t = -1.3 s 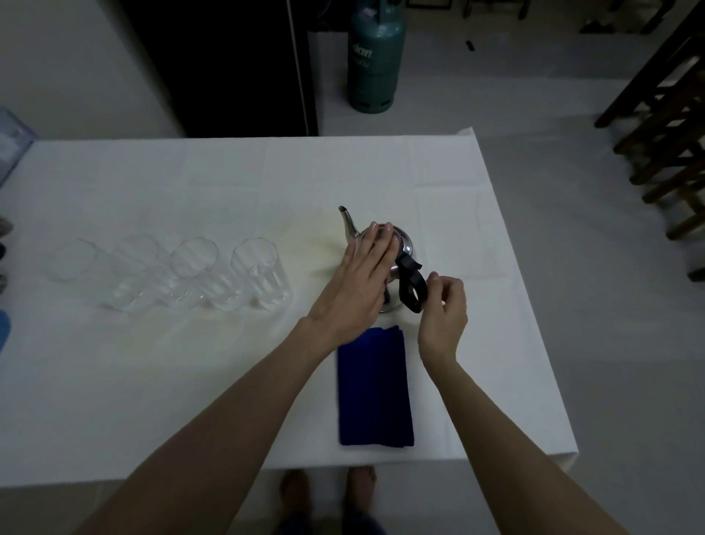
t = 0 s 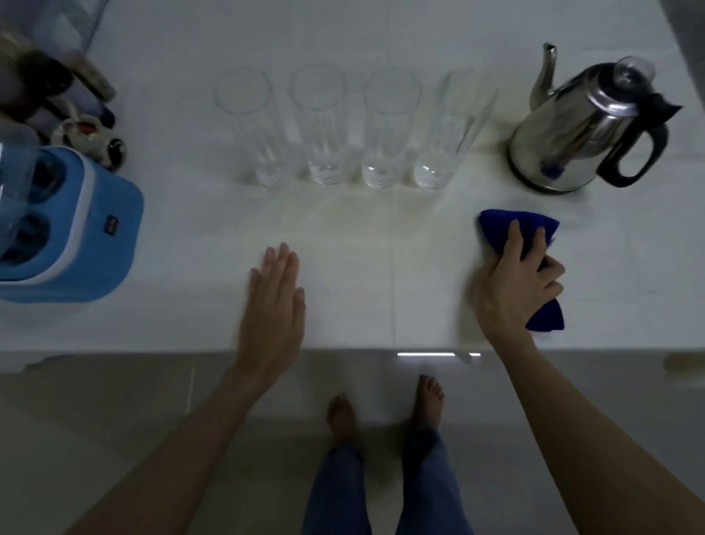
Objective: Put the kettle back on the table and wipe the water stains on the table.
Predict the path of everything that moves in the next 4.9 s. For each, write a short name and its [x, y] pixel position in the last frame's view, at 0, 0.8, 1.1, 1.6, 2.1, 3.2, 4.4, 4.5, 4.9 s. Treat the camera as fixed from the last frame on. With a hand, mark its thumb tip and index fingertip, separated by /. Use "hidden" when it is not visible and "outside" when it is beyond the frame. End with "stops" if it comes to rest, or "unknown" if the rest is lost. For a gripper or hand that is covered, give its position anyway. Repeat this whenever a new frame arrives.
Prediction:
dark blue cloth: [523, 265] [434, 279] [386, 248] [413, 285] [323, 269] [365, 247] [284, 235] [268, 231] [268, 243]
left hand: [296, 289]/[290, 255] [258, 281]/[240, 249] [250, 288]/[230, 258] [244, 298]/[219, 266] [244, 296]/[218, 265] [238, 300]/[214, 265] [204, 294]/[178, 266] [202, 295]/[180, 266] [196, 303]/[168, 273]
right hand: [506, 263]/[522, 227] [422, 288]/[424, 256] [369, 243]/[384, 214] [404, 294]/[403, 262] [317, 282]/[312, 255] [360, 246]/[359, 220] [285, 230]/[287, 207] [263, 232]/[267, 211] [270, 241]/[268, 224]

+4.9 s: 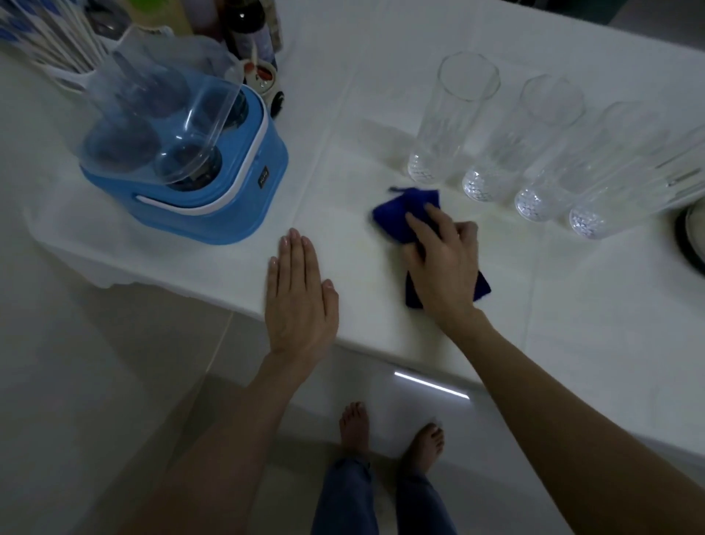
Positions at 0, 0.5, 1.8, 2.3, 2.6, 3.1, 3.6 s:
dark blue cloth: [427, 244] [452, 312] [501, 336] [633, 336] outside outside outside
left hand: [321, 280]/[299, 241] [320, 284]/[295, 242] [318, 284]/[297, 245] [530, 308]/[516, 295] outside outside/[689, 344] outside
right hand: [414, 240]/[410, 221] [433, 312]/[429, 289] [489, 338]/[485, 313] [638, 322]/[636, 288] outside outside outside

